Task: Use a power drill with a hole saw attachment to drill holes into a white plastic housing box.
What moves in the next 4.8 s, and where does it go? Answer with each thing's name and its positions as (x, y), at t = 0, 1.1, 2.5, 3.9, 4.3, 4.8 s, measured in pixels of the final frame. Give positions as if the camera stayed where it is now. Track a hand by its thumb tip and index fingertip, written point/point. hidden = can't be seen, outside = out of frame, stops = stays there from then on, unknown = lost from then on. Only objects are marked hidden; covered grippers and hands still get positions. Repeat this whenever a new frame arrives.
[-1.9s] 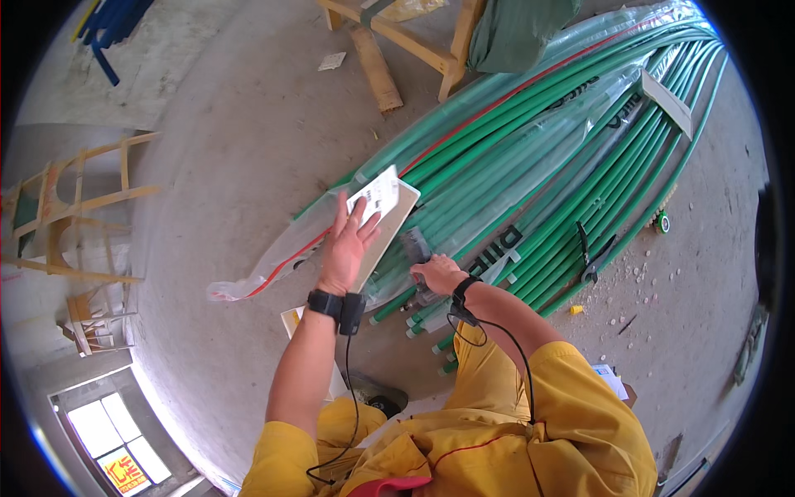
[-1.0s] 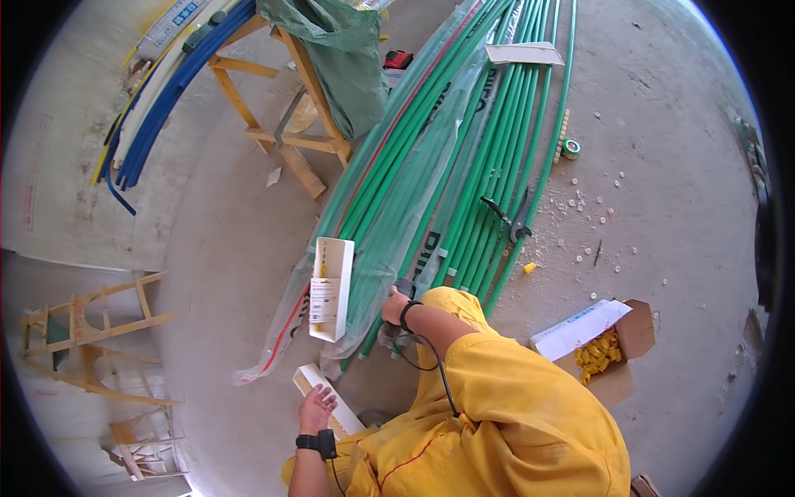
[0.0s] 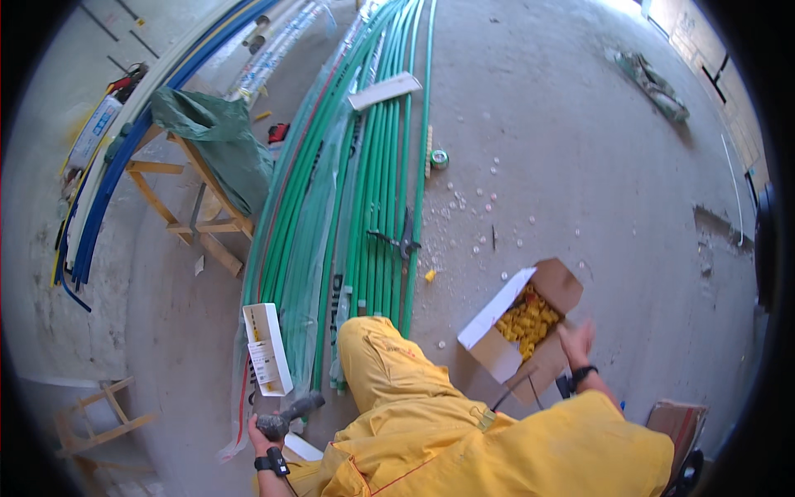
gray cordless power drill: (286, 417) (312, 425) (331, 413) (387, 347) (385, 356) (386, 348)
white plastic housing box with yellow fittings: (299, 447) (299, 447) (299, 447) (312, 450) (299, 460) (319, 449)
cardboard box of yellow fittings: (525, 326) (501, 276) hidden (445, 290) stops
left hand: (251, 414)/(267, 412) (280, 427)/(288, 425) (299, 414)/(306, 414) (328, 446)/(316, 448) (312, 464)/(314, 464) (307, 459)/(323, 450)
right hand: (554, 328)/(574, 318) (527, 287)/(526, 285) (337, 417)/(308, 413) (398, 355)/(376, 336) stops

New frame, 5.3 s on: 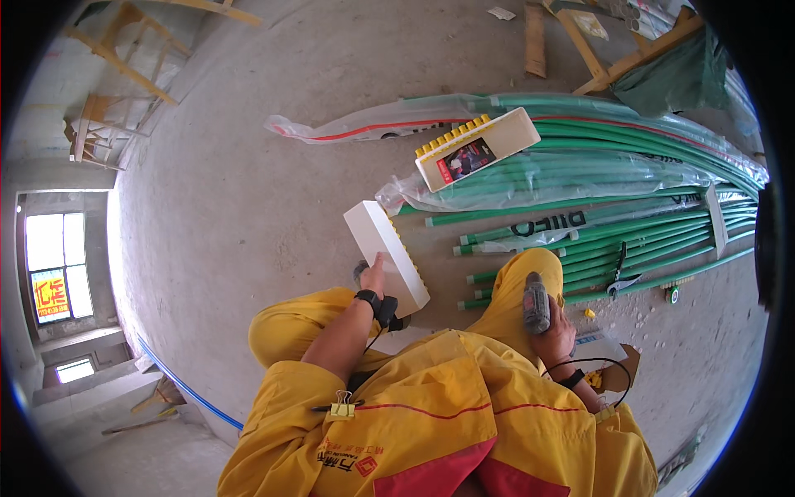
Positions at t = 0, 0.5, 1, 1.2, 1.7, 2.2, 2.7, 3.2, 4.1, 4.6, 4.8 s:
gray cordless power drill: (535, 304) (536, 305) (538, 304) (539, 303) (541, 304) (580, 328) (512, 387) (515, 399) (515, 399) (515, 399) (532, 391)
white plastic housing box with yellow fittings: (386, 257) (388, 257) (407, 200) (423, 212) (406, 220) (369, 238) (373, 231) stops
yellow hole saw: hidden hidden hidden hidden hidden (582, 401) (582, 401) (582, 401) (611, 367) (491, 264) (450, 218)
left hand: (378, 250)/(378, 269) (370, 247)/(378, 258) (422, 233)/(419, 233) (427, 252)/(434, 242) (434, 261)/(452, 245) (367, 250)/(364, 245) (366, 213)/(362, 205) (364, 173)/(362, 166) (517, 285)/(535, 262) (491, 303)/(515, 262) (458, 252)/(461, 215)
right hand: (532, 323)/(549, 296) (533, 320)/(550, 295) (540, 317)/(556, 293) (541, 317)/(557, 291) (543, 316)/(560, 293) (550, 333)/(567, 319) (484, 379)/(490, 375) (503, 395)/(504, 394) (603, 386)/(608, 386) (549, 380)/(548, 379) (533, 386)/(536, 381)

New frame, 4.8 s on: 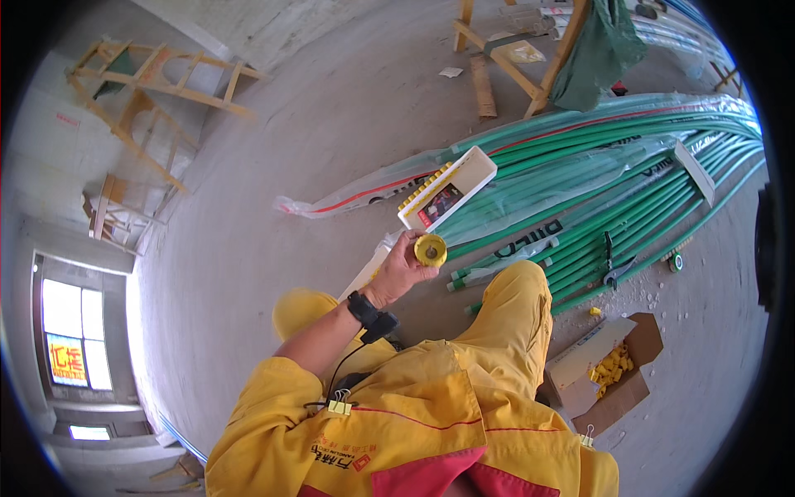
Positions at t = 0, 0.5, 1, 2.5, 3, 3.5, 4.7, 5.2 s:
gray cordless power drill: (553, 398) (587, 362) (620, 320) (469, 247) stops
yellow hole saw: (430, 250) (406, 246) (395, 252) (430, 290) (421, 283) (414, 288) (428, 290) (432, 298)
left hand: (436, 269)/(432, 238) (403, 255)/(410, 246) (391, 262)/(385, 241) (411, 307)/(402, 266) (406, 302)/(402, 274) (400, 305)/(395, 281) (414, 300)/(415, 285) (423, 308)/(415, 290)
right hand: (553, 393)/(555, 388) (584, 387)/(588, 374) (609, 334)/(610, 314) (428, 275)/(427, 298) (409, 285)/(417, 288) (415, 273)/(418, 300) (423, 295)/(426, 292) (427, 312)/(422, 301)

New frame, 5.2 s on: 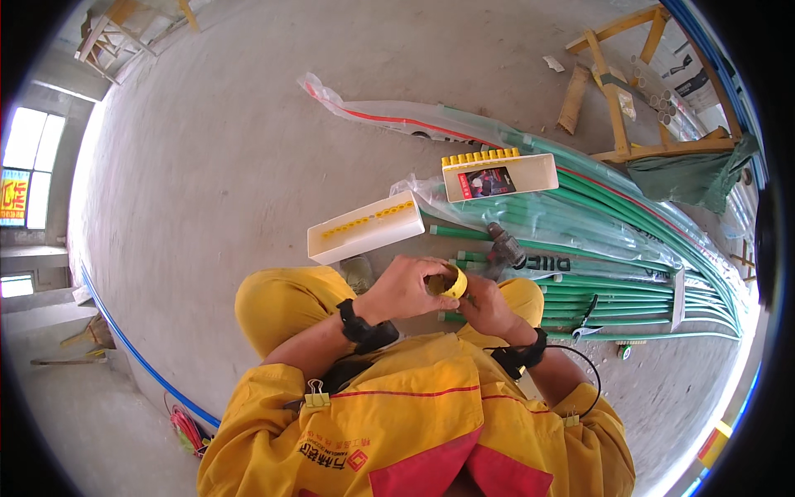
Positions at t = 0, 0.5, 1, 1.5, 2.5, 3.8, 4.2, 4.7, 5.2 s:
gray cordless power drill: (504, 251) (504, 251) (503, 250) (502, 253) (509, 276) (500, 277) (491, 286) (488, 286) (490, 297)
yellow hole saw: (450, 282) (450, 263) (421, 236) (397, 218) (420, 227) (414, 218) (407, 224) (402, 218) (411, 221)
left hand: (455, 303)/(452, 277) (458, 279)/(449, 256) (437, 251)/(423, 218) (389, 210)/(402, 209) (412, 227)/(428, 207) (389, 215)/(426, 203) (395, 210)/(417, 215) (391, 207)/(409, 211) (404, 210)/(418, 216)
right hand: (450, 302)/(447, 287) (460, 283)/(464, 274) (491, 272)/(496, 265) (502, 266)/(499, 260) (489, 296)/(489, 288) (482, 298)/(485, 276) (473, 298)/(479, 277) (467, 297)/(478, 266) (478, 296)/(493, 265)

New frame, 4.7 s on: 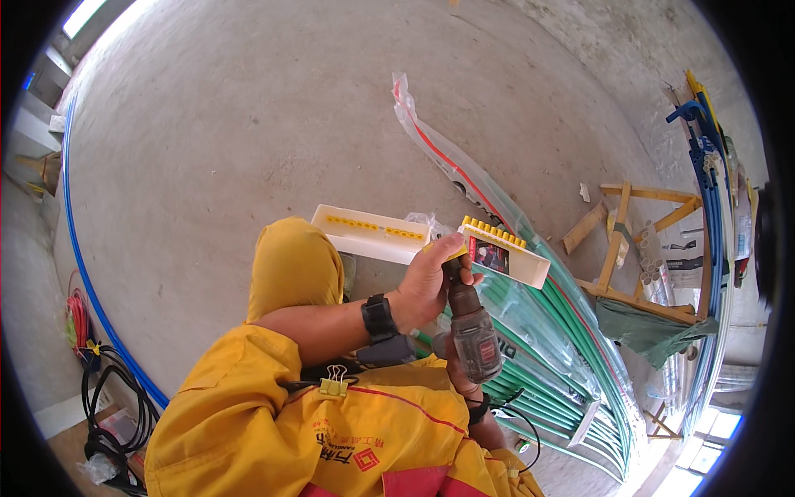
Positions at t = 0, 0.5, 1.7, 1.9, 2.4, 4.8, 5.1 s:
left hand: (455, 236)/(463, 247) (459, 245)/(461, 255) (463, 238)/(482, 251) (445, 224)/(474, 244) (437, 215)/(468, 244) (436, 238)/(479, 266) (438, 240)/(473, 288)

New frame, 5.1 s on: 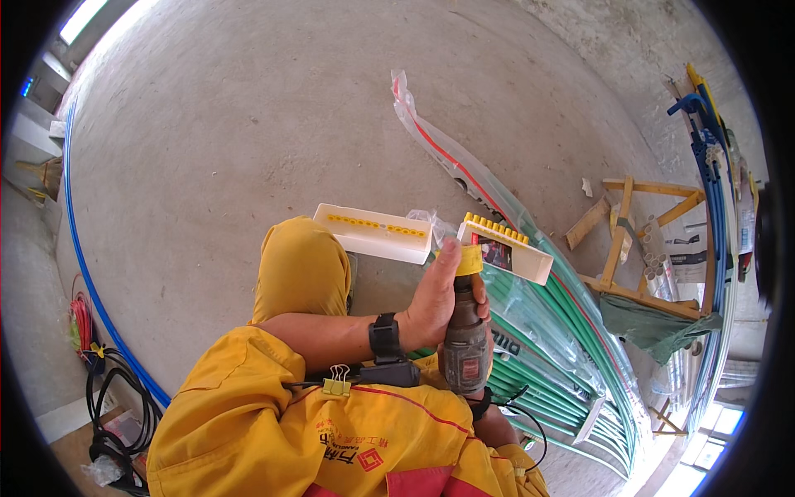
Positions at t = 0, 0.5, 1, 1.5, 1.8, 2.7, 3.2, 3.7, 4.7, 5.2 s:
gray cordless power drill: (466, 348) (472, 354) (462, 343) (463, 312) (487, 330) (544, 357) (534, 367) (504, 382) (488, 372) (493, 382)
white plastic housing box with yellow fittings: (374, 234) (374, 234) (374, 234) (374, 234) (370, 233) (520, 221) (526, 219) (427, 191) (429, 203) (456, 221)
yellow hole saw: (467, 260) (477, 274) (463, 263) (441, 253) (467, 279) (530, 302) (505, 317) (480, 287) (495, 282) (487, 290)
left hand: (442, 237)/(477, 285) (506, 329)/(502, 314) (489, 305)/(484, 308) (458, 261)/(454, 283) (374, 248)/(373, 242) (493, 291)/(519, 265) (475, 290)/(505, 269) (455, 271)/(471, 259) (431, 267)/(441, 262) (449, 279)/(459, 272)
right hand: (460, 335)/(465, 320) (483, 333)/(474, 316) (481, 325)/(475, 316) (452, 320)/(470, 299) (470, 341)/(480, 329) (524, 378)/(522, 344) (505, 378)/(514, 343) (493, 382)/(526, 356) (467, 395)/(516, 347) (477, 396)/(515, 356)

